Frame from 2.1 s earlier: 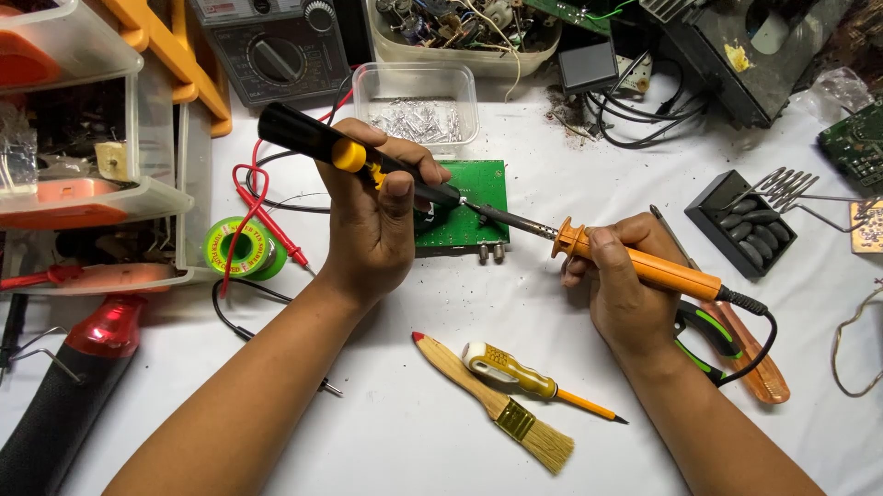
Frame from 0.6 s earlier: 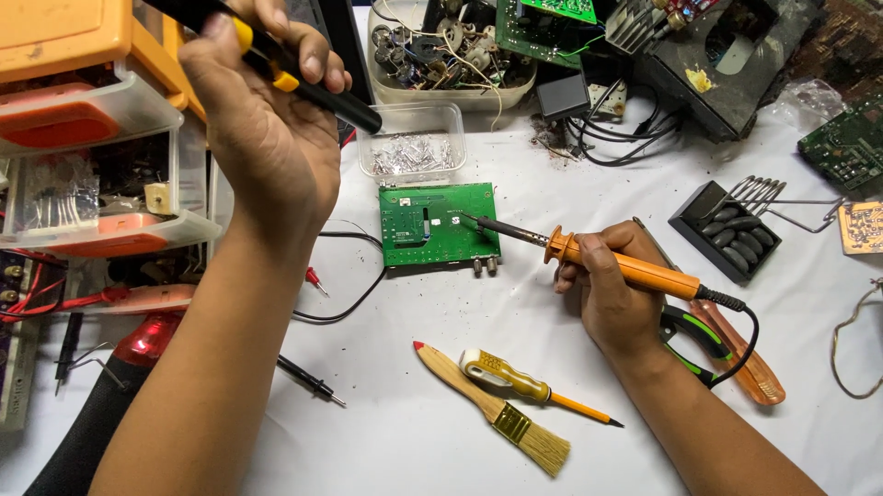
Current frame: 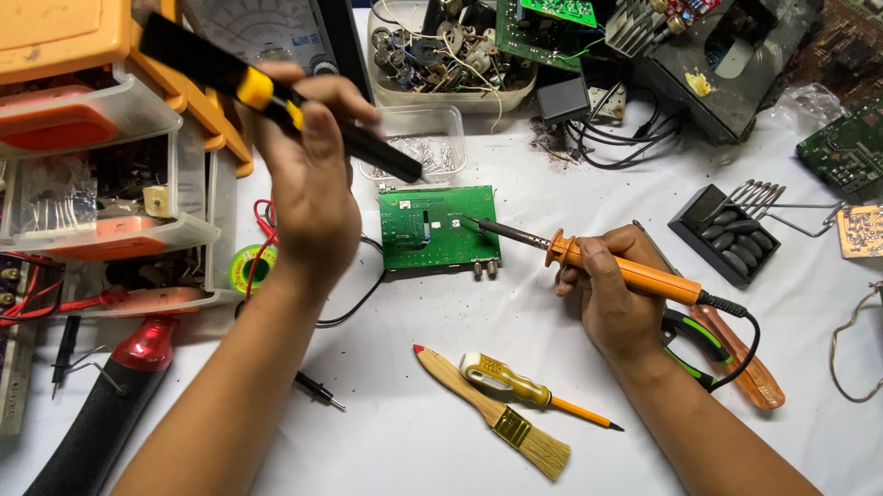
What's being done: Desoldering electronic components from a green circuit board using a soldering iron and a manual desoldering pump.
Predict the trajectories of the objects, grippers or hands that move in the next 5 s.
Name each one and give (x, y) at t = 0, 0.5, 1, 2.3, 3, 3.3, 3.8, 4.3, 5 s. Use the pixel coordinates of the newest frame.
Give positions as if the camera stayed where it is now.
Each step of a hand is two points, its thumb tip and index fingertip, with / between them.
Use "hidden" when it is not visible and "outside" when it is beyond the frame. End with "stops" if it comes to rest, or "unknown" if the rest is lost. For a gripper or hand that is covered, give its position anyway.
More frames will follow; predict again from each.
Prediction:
black and yellow desoldering pump: (283, 105) (347, 176) (347, 178) (342, 179) stops
left hand: (311, 112)/(309, 87) (372, 183)/(365, 159) (372, 183)/(367, 168) (369, 183)/(364, 167) stops

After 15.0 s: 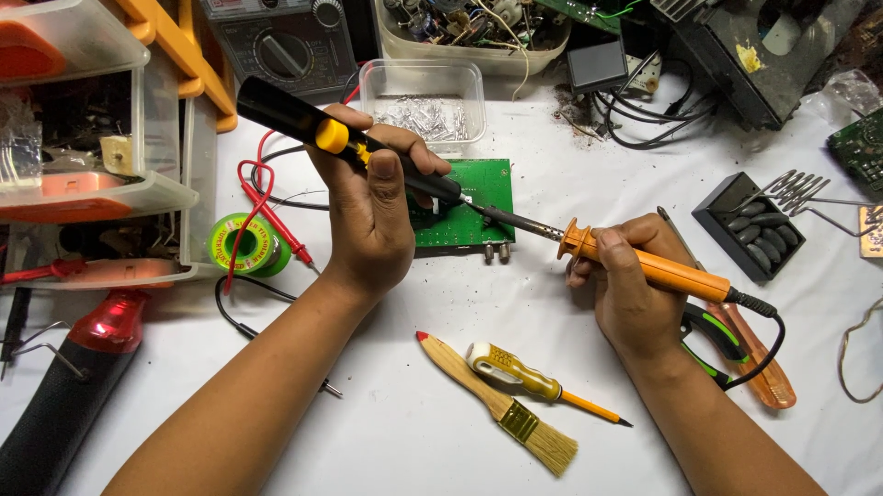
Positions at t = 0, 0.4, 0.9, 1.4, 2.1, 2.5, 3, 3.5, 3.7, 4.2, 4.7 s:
black and yellow desoldering pump: (349, 143) (348, 144) (350, 144) (357, 143) (298, 90) outside outside outside outside outside outside
left hand: (381, 157)/(377, 132) (379, 156)/(375, 132) (381, 157)/(377, 132) (387, 157)/(383, 134) (331, 95)/(314, 70) outside outside outside outside outside outside

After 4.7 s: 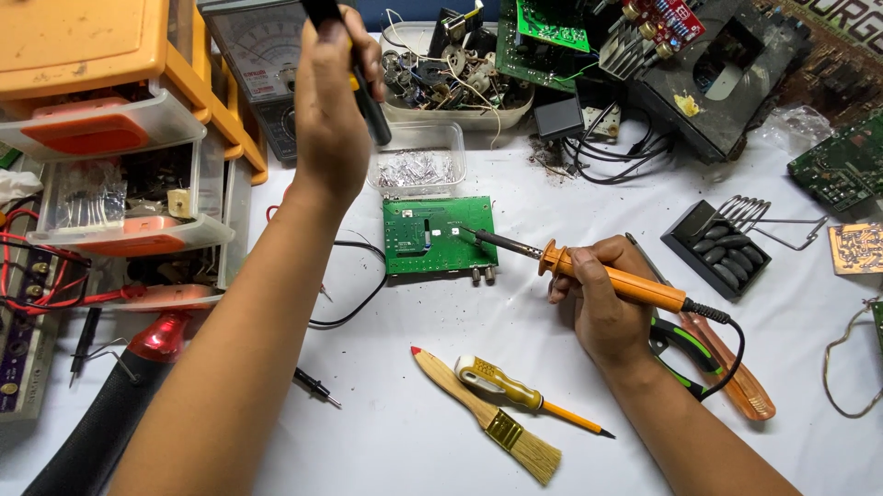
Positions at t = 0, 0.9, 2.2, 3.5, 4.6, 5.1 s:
black and yellow desoldering pump: (348, 66) (351, 68) (368, 53) (281, 144) (325, 183) (317, 179)
orange soldering iron: (573, 266) (574, 266) (574, 268) (605, 259) (577, 267) (591, 257)
left hand: (334, 34)/(366, 45) (307, 27)/(372, 79) (380, 48)/(375, 17) (296, 143)/(293, 121) (339, 189)/(340, 176) (327, 184)/(330, 177)
right hand: (582, 252)/(580, 268) (581, 251)/(579, 270) (582, 252)/(582, 271) (616, 245)/(614, 256) (598, 252)/(581, 264) (628, 254)/(600, 253)

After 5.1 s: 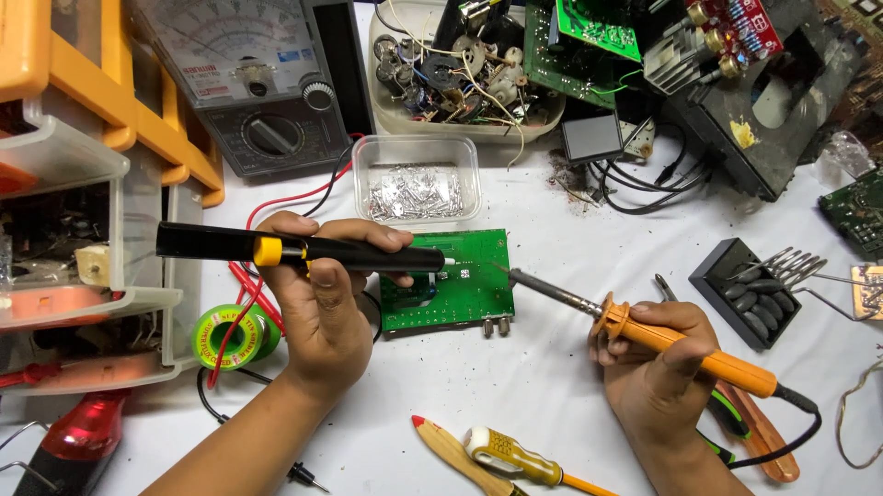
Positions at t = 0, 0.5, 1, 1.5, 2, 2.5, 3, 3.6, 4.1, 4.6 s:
black and yellow desoldering pump: (299, 251) (300, 253) (301, 267) (321, 271) (337, 270) (337, 268) (335, 266) (299, 275) (79, 313) (138, 326)
orange soldering iron: (637, 331) (640, 322) (627, 323) (611, 339) (604, 334) (603, 336) (601, 338) (612, 332) (615, 327) (624, 329)
left hand: (315, 265)/(316, 240) (317, 267)/(318, 242) (321, 280)/(323, 249) (342, 287)/(341, 255) (367, 292)/(364, 257) (369, 289)/(362, 255) (369, 287)/(362, 250) (321, 298)/(329, 255) (33, 351)/(96, 253) (171, 341)/(169, 296)
right hand: (696, 348)/(641, 319) (650, 336)/(641, 307) (625, 324)/(639, 312) (608, 338)/(619, 333) (602, 335)/(616, 332) (599, 337)/(618, 336) (597, 337)/(616, 334) (612, 335)/(630, 331) (618, 328)/(632, 321) (627, 332)/(642, 325)

